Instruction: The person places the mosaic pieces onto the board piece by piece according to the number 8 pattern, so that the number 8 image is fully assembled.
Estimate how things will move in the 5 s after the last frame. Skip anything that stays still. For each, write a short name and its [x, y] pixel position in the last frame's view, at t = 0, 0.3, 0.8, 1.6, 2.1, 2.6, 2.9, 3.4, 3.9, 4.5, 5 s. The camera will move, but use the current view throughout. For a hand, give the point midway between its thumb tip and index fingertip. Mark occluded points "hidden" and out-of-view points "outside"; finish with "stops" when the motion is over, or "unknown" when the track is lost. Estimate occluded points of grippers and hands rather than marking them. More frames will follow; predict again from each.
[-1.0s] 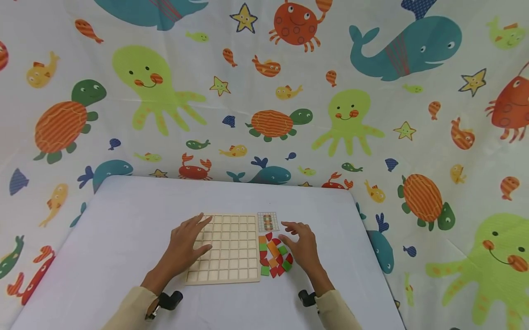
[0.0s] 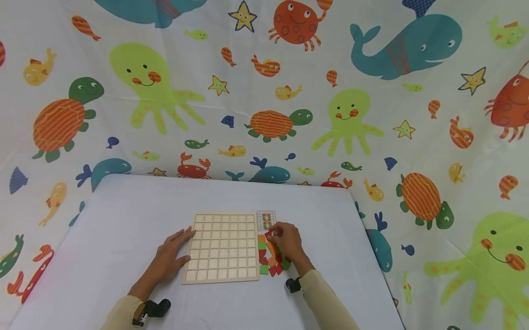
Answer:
red quarter-circle mosaic piece: [268, 236] [268, 236] [269, 237] [259, 231] [238, 226] [219, 226] stops
right hand: [264, 234] [264, 236] [266, 237] [257, 230] [235, 225] [216, 223] [212, 224] [212, 225] [224, 222] [256, 226] [257, 237]

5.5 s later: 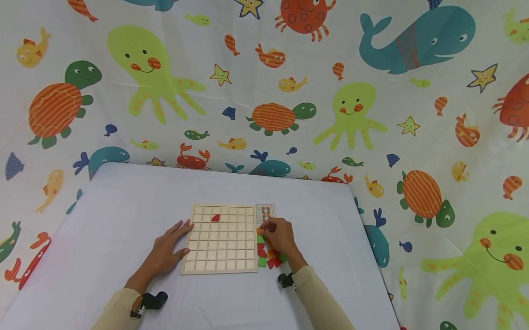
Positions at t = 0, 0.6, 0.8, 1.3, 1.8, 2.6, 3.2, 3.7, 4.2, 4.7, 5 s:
orange square mosaic piece: [260, 231] [250, 221] [241, 219] [226, 218] stops
red quarter-circle mosaic piece: [274, 235] [274, 235] [274, 235] [274, 235] [274, 235] [274, 235] [274, 235] [274, 235] [272, 232] [251, 221] [240, 218]
right hand: [255, 230] [246, 220] [237, 218] [221, 216] [219, 216] [225, 215] [261, 224] [269, 234] [268, 231] [248, 221] [236, 218]

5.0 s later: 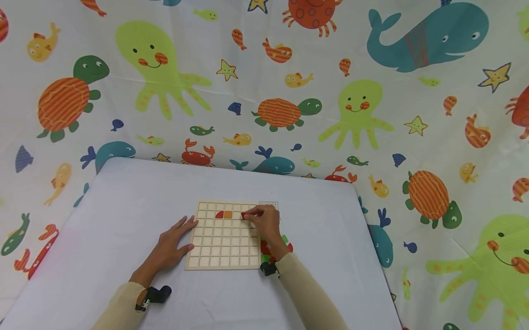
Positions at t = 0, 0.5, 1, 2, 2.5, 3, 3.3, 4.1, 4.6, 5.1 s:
green square mosaic piece: [283, 239] [283, 239] [283, 239] [283, 239] [283, 239] [283, 239] [283, 239] [282, 237] [267, 231] [248, 225]
right hand: [240, 215] [232, 214] [232, 214] [260, 215] [270, 224] [277, 234] [280, 239] [281, 237] [266, 230] [246, 225]

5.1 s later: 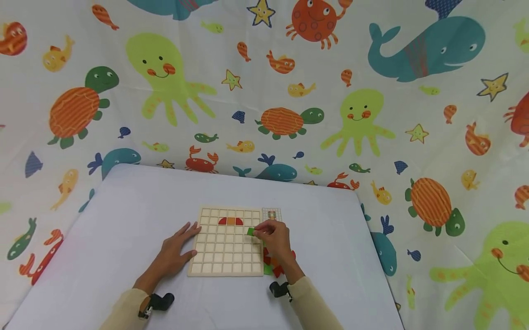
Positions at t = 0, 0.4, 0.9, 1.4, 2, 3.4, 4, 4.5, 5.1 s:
green square mosaic piece: [251, 232] [237, 230] [225, 231] stops
green square mosaic piece: [267, 243] [267, 243] [267, 243] [267, 243] [267, 243] [267, 243] [267, 243] [262, 237] [242, 229]
right hand: [249, 231] [235, 230] [223, 230] [218, 228] [218, 228] [261, 243] [262, 243] [258, 235] [237, 227]

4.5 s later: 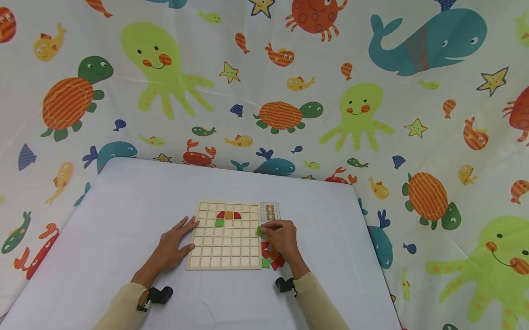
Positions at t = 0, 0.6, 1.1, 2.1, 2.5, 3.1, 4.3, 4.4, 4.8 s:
green square mosaic piece: [260, 231] [240, 223] stops
red quarter-circle mosaic piece: [264, 245] [264, 245] [264, 245] [264, 245] [264, 245] [264, 245] [265, 240] [264, 239] [248, 234]
right hand: [256, 229] [235, 221] [232, 221] [256, 215] [271, 224] [267, 236] [262, 240] [260, 238] [245, 234]

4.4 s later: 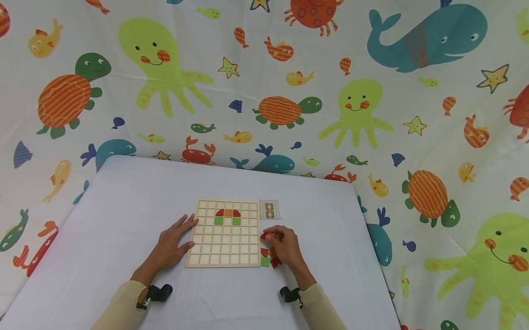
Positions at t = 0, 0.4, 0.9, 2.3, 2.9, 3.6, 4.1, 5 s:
red quarter-circle mosaic piece: [264, 237] [248, 232] [225, 229] [217, 228] stops
right hand: [260, 235] [245, 232] [221, 230] [215, 227] [249, 223] [266, 236] [266, 237] [258, 230]

